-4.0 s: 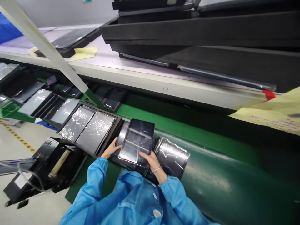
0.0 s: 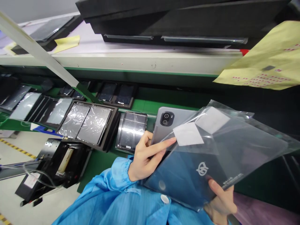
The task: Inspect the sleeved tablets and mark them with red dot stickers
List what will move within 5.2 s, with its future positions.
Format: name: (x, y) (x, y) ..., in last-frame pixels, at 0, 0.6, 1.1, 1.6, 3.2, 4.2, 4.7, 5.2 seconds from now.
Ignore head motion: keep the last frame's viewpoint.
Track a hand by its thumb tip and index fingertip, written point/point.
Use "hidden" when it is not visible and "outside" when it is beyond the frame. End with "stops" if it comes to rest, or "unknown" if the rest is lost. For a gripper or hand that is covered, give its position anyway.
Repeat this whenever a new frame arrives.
sleeved tablet with grey back: (202, 153) (197, 152) (199, 157) (191, 152) (186, 157) (215, 180) (200, 176) (191, 190)
sleeved tablet with grey back: (199, 161) (204, 162) (201, 164) (187, 160) (181, 168) (212, 192) (197, 186) (188, 203)
left hand: (161, 149)/(171, 138) (171, 158)/(162, 125) (176, 170)/(156, 124) unknown
right hand: (206, 176)/(212, 170) (200, 173)/(211, 169) (195, 176)/(210, 168) (183, 174)/(200, 158) (185, 176)/(191, 175) unknown

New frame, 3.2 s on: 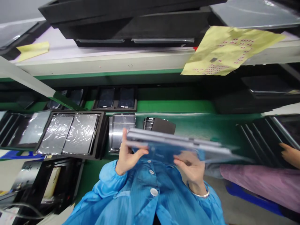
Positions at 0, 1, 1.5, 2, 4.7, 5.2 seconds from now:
sleeved tablet with grey back: (171, 141) (186, 145) (183, 153) (178, 166) (156, 173) (159, 172)
sleeved tablet with grey back: (169, 151) (185, 155) (182, 162) (177, 178) (156, 181) (160, 183)
left hand: (145, 150)/(133, 129) (164, 152)/(176, 131) (147, 153)/(147, 138) unknown

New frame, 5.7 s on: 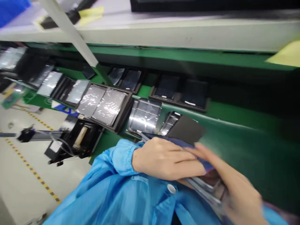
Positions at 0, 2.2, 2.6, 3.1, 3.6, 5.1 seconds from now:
sleeved tablet with grey back: (192, 167) (198, 148) (183, 134) (185, 132) (177, 129) (250, 161)
sleeved tablet with grey back: (192, 181) hidden (236, 149) (258, 153) (225, 147) hidden
left hand: (198, 176)/(196, 169) (186, 126)/(183, 125) (167, 128)/(162, 121) (172, 131)/(165, 120) (172, 123)/(165, 112) (208, 140)/(210, 130)

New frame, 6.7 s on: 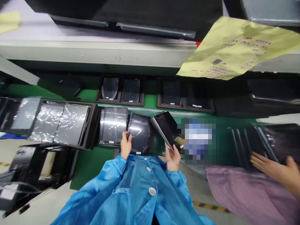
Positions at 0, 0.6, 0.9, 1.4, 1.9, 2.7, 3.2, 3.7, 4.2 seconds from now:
sleeved tablet with grey back: (166, 131) (163, 129) (162, 128) (176, 128) (200, 138) (195, 147) (195, 150) (177, 171) (184, 177)
sleeved tablet with dark screen: (139, 133) (137, 138) (139, 139) (138, 135) (148, 130) (150, 128) stops
left hand: (131, 134)/(128, 133) (129, 139)/(125, 137) (132, 141)/(130, 137) (130, 139)/(128, 136) (140, 130)/(138, 127) (184, 150)/(163, 112) (183, 155)/(165, 116) (141, 164)/(153, 149) (144, 161)/(158, 156)
right hand: (174, 141)/(171, 139) (157, 147)/(159, 144) (153, 143)/(158, 131) (182, 135)/(180, 128) (215, 154)/(209, 147) (198, 164)/(198, 148) (195, 169)/(196, 153) (194, 167)/(185, 159) (201, 175)/(193, 165)

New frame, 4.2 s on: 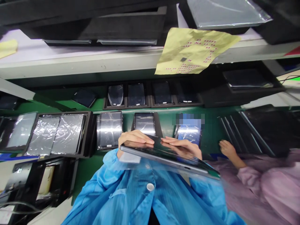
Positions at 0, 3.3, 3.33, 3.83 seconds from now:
sleeved tablet with grey back: (168, 157) (179, 159) (179, 159) (153, 137)
left hand: (132, 148)/(144, 143) (130, 153)/(137, 151) (130, 154)/(138, 152) (136, 127)/(130, 117)
right hand: (184, 155)/(178, 148) (186, 140)/(184, 148) (186, 141)/(185, 148) (181, 159)/(183, 165)

